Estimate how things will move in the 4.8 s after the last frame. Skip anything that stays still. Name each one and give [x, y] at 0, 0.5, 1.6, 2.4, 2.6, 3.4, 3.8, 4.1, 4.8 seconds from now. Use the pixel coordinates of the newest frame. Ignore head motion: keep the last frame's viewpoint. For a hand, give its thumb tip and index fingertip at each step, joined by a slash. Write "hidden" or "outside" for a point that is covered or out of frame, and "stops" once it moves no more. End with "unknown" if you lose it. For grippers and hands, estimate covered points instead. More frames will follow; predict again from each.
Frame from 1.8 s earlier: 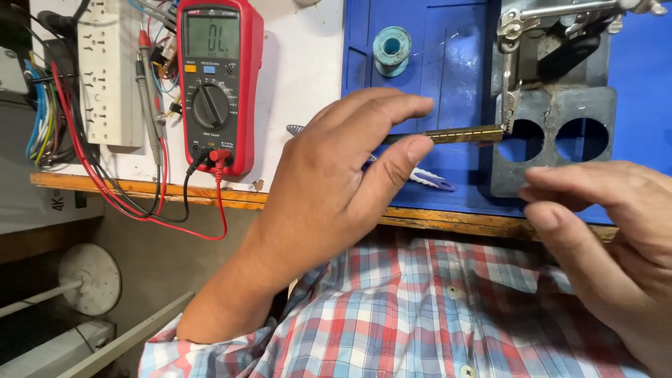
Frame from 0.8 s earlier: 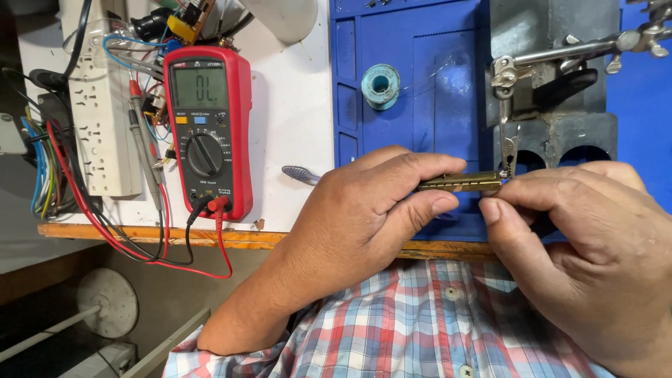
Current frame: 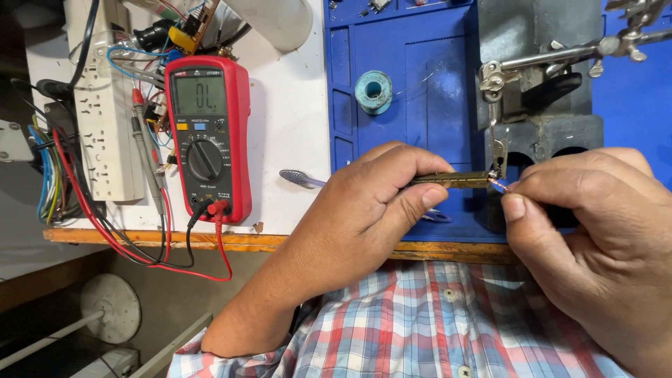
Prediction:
brass connector with gray cable sleeve: [452, 180] [454, 182] [451, 183] [455, 187] [457, 188] [460, 183] [464, 189] [463, 190] [468, 185]
left hand: [441, 190]/[451, 182] [434, 193]/[449, 177] [428, 192]/[444, 181] [433, 198]/[446, 184] [435, 200]/[446, 186] [403, 202]/[436, 158] [406, 205]/[424, 156] [410, 223]/[411, 183] [419, 216]/[410, 179]
right hand: [509, 198]/[516, 198] [509, 189]/[513, 194] [508, 182]/[510, 185] [516, 191]/[522, 200] [520, 186]/[528, 195] [530, 177]/[532, 184] [537, 176]/[537, 180] [535, 179]/[536, 181] [537, 182]/[534, 187]

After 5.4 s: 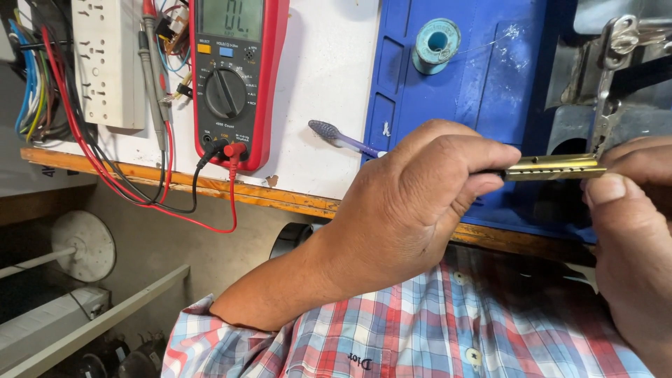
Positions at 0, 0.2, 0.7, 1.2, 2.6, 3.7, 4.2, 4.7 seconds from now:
brass connector with gray cable sleeve: [546, 168] [547, 170] [553, 179] [569, 185] [587, 184] [569, 187] [554, 184] [538, 177]
left hand: [492, 181]/[509, 152] [496, 183]/[511, 152] [497, 181]/[526, 156] [524, 194]/[534, 172] [576, 207]/[569, 181] [548, 220]/[555, 167] [559, 230]/[538, 160] [522, 193]/[521, 182]
right hand: [606, 180]/[598, 183] [610, 181]/[602, 175] [604, 178]/[608, 173] [606, 178]/[610, 174] [611, 180]/[611, 182] [622, 172]/[621, 169] [609, 173]/[609, 178] [603, 174]/[613, 175]

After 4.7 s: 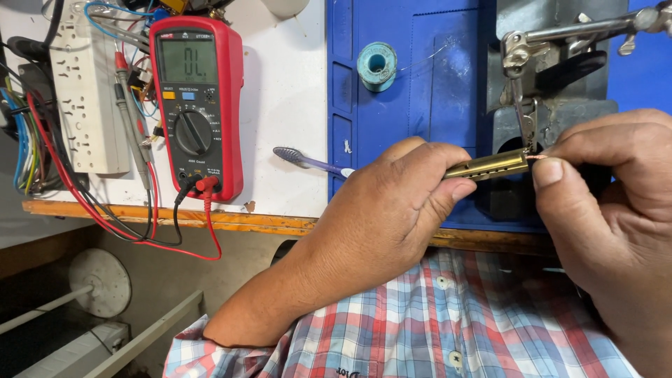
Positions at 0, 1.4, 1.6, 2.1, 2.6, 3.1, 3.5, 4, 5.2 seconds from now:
brass connector with gray cable sleeve: [486, 167] [491, 174] [491, 175] [490, 171] [493, 175] [498, 172] [500, 174] [500, 176] [506, 179]
left hand: [465, 185]/[470, 174] [471, 194]/[479, 177] [466, 201]/[467, 180] [469, 189]/[473, 180] [457, 201]/[490, 165] [448, 197]/[464, 176] [452, 202]/[462, 176] [447, 202]/[447, 181] [456, 212]/[453, 187]
right hand: [548, 156]/[558, 157] [542, 165]/[557, 166] [542, 165]/[556, 166] [551, 173]/[565, 166] [556, 164]/[570, 167] [560, 165]/[578, 166] [561, 166]/[581, 171] [568, 166]/[584, 169] [569, 166]/[583, 175]

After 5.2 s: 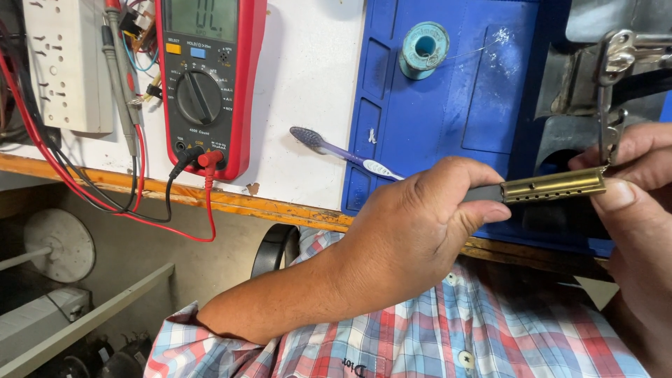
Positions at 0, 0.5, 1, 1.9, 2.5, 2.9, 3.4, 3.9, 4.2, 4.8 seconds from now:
brass connector with gray cable sleeve: [546, 187] [551, 185] [555, 184] [554, 177] [543, 182] [547, 182] [546, 179] [542, 184] [539, 187] [546, 222]
left hand: [498, 216]/[495, 189] [507, 213]/[506, 178] [516, 218]/[527, 159] [533, 197]/[534, 177] [520, 201]/[520, 184] [523, 203]/[524, 184] [525, 201]/[524, 181] [519, 204]/[521, 181] [517, 203]/[518, 192] [523, 233]/[522, 221]
right hand: [608, 180]/[619, 191] [617, 184]/[622, 190] [629, 177]/[645, 180] [632, 172]/[662, 174] [613, 178]/[611, 183] [630, 172]/[632, 175] [609, 173]/[614, 162] [656, 124]/[617, 96] [608, 112]/[551, 128] [592, 116]/[534, 148]

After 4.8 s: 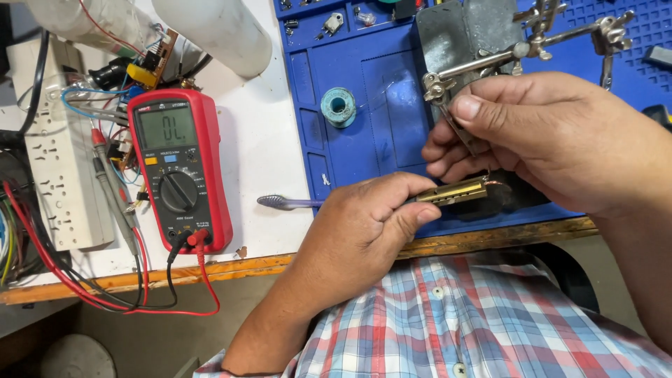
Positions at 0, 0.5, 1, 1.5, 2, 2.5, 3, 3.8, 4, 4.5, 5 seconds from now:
brass connector with gray cable sleeve: [452, 193] [422, 225] [418, 240] [419, 242] [429, 248] [435, 253] [434, 255] [429, 255] [428, 255] [435, 271] [436, 264]
helping-hands stand with alligator clips: [475, 89] [455, 102] stops
left hand: [434, 207]/[439, 199] [403, 241]/[409, 221] [401, 253]/[410, 245] [400, 256]/[411, 248] [416, 269]/[407, 243] [419, 285]/[425, 252] [421, 283]/[417, 257] [412, 274]/[416, 249] [413, 273]/[418, 249] [418, 288]/[428, 269] [417, 274]/[436, 257]
right hand: [457, 105]/[435, 140] [461, 219]/[466, 224] [457, 235]/[462, 234] [454, 244]/[457, 225] [455, 259]/[444, 221] [462, 253]/[451, 232] [460, 257]/[449, 234] [466, 252]/[456, 220] [466, 248]/[467, 252] [471, 258]/[471, 265] [476, 260]/[482, 271]

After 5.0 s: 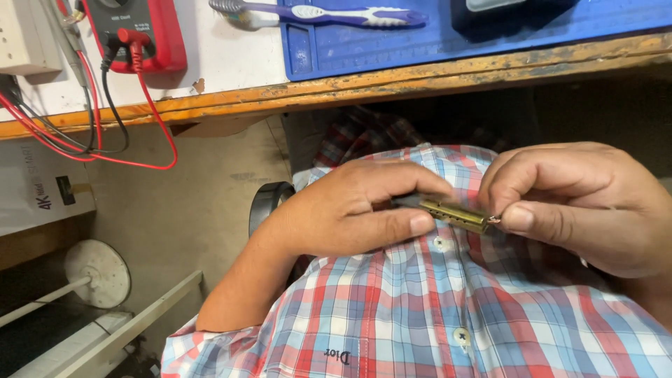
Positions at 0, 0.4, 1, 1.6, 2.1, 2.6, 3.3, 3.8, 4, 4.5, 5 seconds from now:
brass connector with gray cable sleeve: [453, 214] [459, 197] [436, 168] [430, 83] [450, 77] [475, 59] [459, 48] [464, 36] stops
helping-hands stand with alligator clips: [511, 13] [511, 13] [511, 13] outside outside outside outside outside outside stops
left hand: [428, 222]/[454, 207] [468, 214]/[468, 201] [449, 181]/[443, 170] [437, 74]/[424, 75] [447, 62]/[432, 64] [495, 42]/[483, 38] [494, 17]/outside outside [499, 0]/outside [493, 37]/outside [410, 9]/outside
right hand: [503, 214]/[506, 229] [488, 204]/[484, 209] [542, 134]/[525, 114] outside/[520, 1] outside outside outside outside outside outside outside

